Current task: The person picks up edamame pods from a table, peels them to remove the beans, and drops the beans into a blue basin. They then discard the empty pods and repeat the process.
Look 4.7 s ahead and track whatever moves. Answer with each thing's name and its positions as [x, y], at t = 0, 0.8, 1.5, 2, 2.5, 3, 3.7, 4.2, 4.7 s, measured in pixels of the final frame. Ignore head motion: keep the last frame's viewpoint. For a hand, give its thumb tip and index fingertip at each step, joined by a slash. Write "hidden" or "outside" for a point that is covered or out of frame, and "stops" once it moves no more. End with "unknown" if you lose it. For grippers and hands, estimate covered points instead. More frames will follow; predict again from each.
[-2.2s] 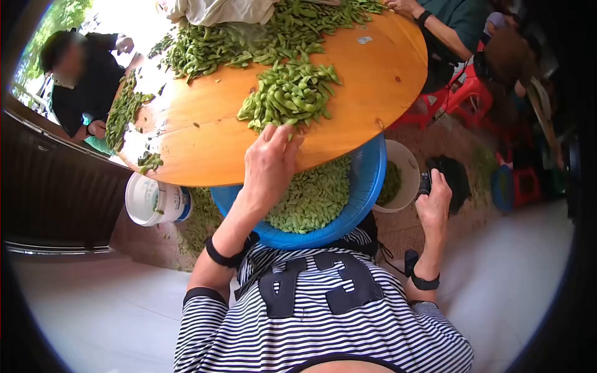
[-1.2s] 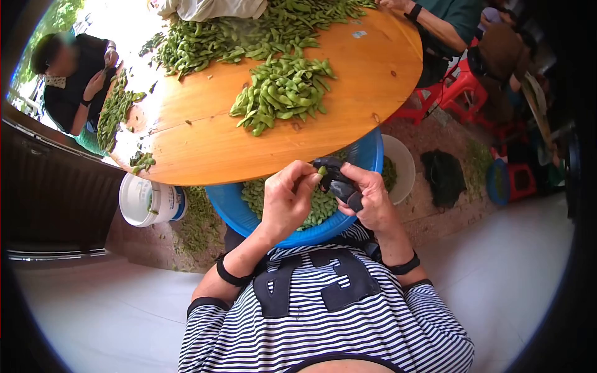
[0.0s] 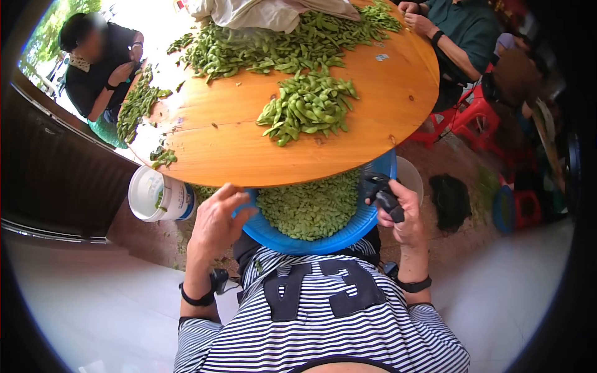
black handheld pod sheller: [382, 195] [349, 187] [345, 197] [344, 202] [344, 201] [359, 198] [351, 205] [348, 211] [350, 210]
left hand: [249, 208]/[247, 199] [274, 149]/[270, 141] [325, 189]/[325, 187] [329, 195]/[321, 193] [325, 193]/[337, 183] [328, 189]/[331, 191] [328, 189]/[326, 192] [332, 200]/[323, 196] [325, 200]/[331, 198]
right hand: [383, 196]/[372, 181] [359, 200]/[340, 169] [350, 205]/[334, 180] [347, 210]/[333, 185] [348, 212]/[341, 189] [357, 206]/[346, 197] [352, 201]/[339, 195] [353, 220]/[338, 199] [358, 218]/[347, 201]

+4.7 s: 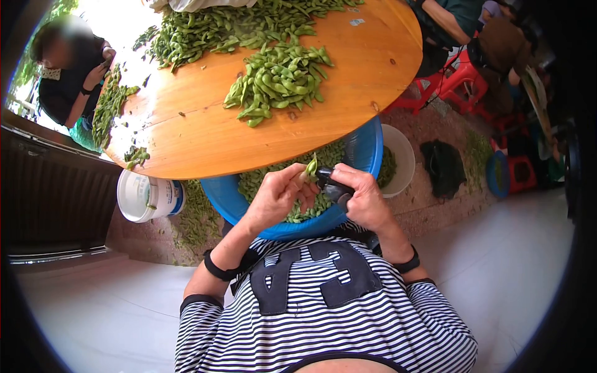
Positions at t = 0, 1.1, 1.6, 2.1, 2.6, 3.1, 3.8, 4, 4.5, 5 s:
black handheld pod sheller: [334, 187] [338, 187] [415, 166] [340, 163] [326, 162] [330, 172] [337, 177] [414, 165] [393, 155] [326, 155]
green edamame pod: hidden hidden hidden [266, 122] [305, 143] [309, 159] [318, 164] [410, 142] hidden hidden
green edamame pod: hidden hidden hidden hidden hidden hidden hidden hidden [233, 101] [309, 136]
left hand: [305, 179]/[311, 176] [306, 178]/[315, 177] [257, 137]/[259, 131] [264, 135]/[260, 132] [301, 154]/[299, 150] [304, 161]/[299, 154] [295, 176]/[313, 155] [255, 148]/[263, 133] [228, 110]/[227, 102] [304, 146]/[299, 137]
right hand: [343, 195]/[328, 179] [346, 198]/[332, 179] [421, 178]/[419, 161] [343, 173]/[332, 155] [330, 162]/[311, 154] [337, 171]/[317, 168] [348, 194]/[334, 168] [419, 173]/[416, 151] [401, 167]/[396, 146] [331, 151]/[309, 144]

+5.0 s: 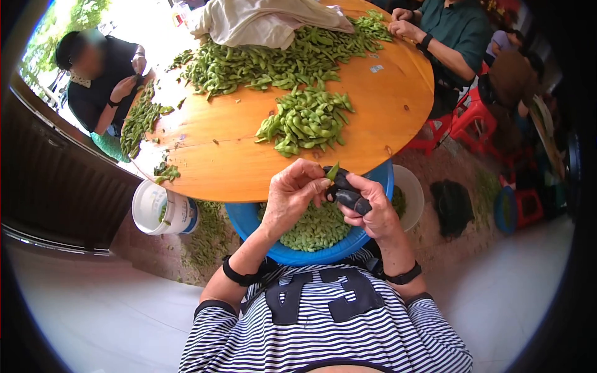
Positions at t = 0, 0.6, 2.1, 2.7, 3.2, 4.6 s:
black handheld pod sheller: [345, 192] [351, 201] [423, 205] [348, 197] [351, 203] [371, 203]
green edamame pod: hidden hidden hidden [329, 182] [336, 189] [356, 190]
left hand: [327, 183]/[323, 175] [328, 190]/[323, 189] [287, 154]/[292, 143] [326, 187]/[325, 184] [332, 194]/[331, 192] [327, 210]/[342, 197]
right hand: [350, 189]/[331, 182] [356, 196]/[338, 190] [428, 213]/[428, 193] [356, 212]/[341, 185] [359, 213]/[343, 187] [377, 218]/[369, 194]

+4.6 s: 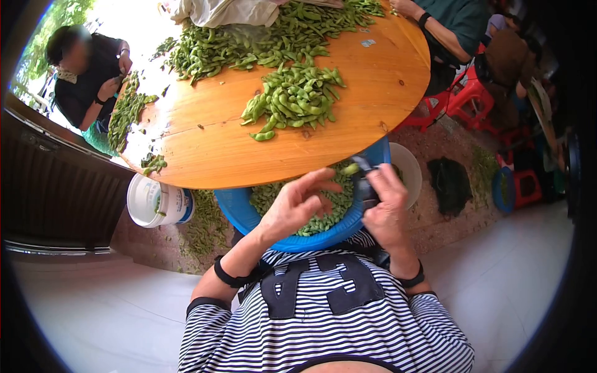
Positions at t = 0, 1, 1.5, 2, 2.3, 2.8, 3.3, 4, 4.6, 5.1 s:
black handheld pod sheller: [367, 184] [342, 183] [346, 188] [343, 188] [344, 189] [345, 191] [350, 189] [398, 173] [351, 178] [422, 176]
green edamame pod: [262, 136] [325, 169] [330, 171] [325, 181] [318, 174] [325, 178] [331, 180] [391, 160] [335, 167] [407, 163]
green edamame pod: hidden hidden hidden hidden hidden hidden hidden hidden [287, 150] [328, 166]
left hand: [319, 193]/[335, 178] [322, 176]/[321, 169] [324, 178]/[321, 174] [334, 183]/[325, 184] [320, 176]/[324, 180] [318, 177]/[331, 171] [318, 190]/[333, 176] [264, 131]/[261, 126] [281, 160]/[276, 154] [326, 175]/[324, 168]
right hand: [374, 200]/[364, 174] [351, 199]/[334, 168] [355, 201]/[337, 172] [349, 201]/[327, 177] [354, 202]/[339, 178] [349, 212]/[339, 179] [355, 205]/[344, 177] [405, 185]/[401, 160] [361, 195]/[347, 167] [423, 187]/[418, 162]

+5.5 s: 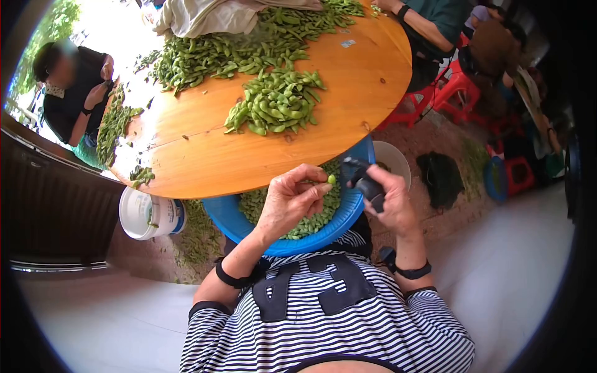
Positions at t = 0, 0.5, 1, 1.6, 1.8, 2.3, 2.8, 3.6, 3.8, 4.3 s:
black handheld pod sheller: [363, 184] [345, 193] [340, 192] [340, 191] [335, 193] [338, 193] [418, 172] [320, 176] [321, 180] [324, 181]
green edamame pod: [331, 180] [327, 176] [320, 184] [319, 181] [312, 179] [318, 180] hidden hidden hidden hidden
green edamame pod: hidden hidden hidden hidden hidden hidden hidden [295, 161] [303, 165] [307, 166]
left hand: [327, 185]/[326, 182] [321, 183]/[318, 179] [325, 188]/[314, 185] [310, 176]/[321, 177] [306, 180]/[316, 175] [306, 177]/[319, 168] [260, 154]/[268, 144] [297, 169]/[290, 164] [303, 173]/[298, 167] [305, 176]/[304, 171]
right hand: [362, 194]/[354, 177] [355, 206]/[336, 184] [347, 197]/[327, 183] [348, 206]/[336, 183] [339, 213]/[329, 187] [346, 208]/[336, 183] [421, 186]/[418, 159] [329, 189]/[308, 164] [330, 194]/[308, 168] [336, 194]/[318, 165]

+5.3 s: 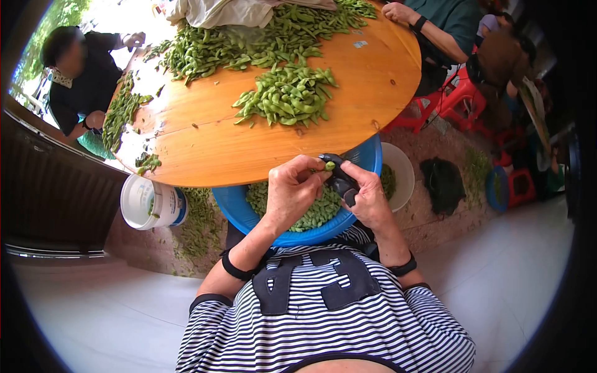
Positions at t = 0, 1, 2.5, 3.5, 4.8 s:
green edamame pod: [329, 166] [321, 177] [329, 170] stops
left hand: [324, 174]/[323, 170] [319, 183]/[311, 184] [326, 177]/[324, 171] [326, 173]/[316, 176] [317, 166]/[326, 163]
right hand: [347, 192]/[335, 167] [341, 193]/[324, 174] [350, 201]/[332, 175] [352, 200]/[335, 174] [355, 171]/[335, 165]

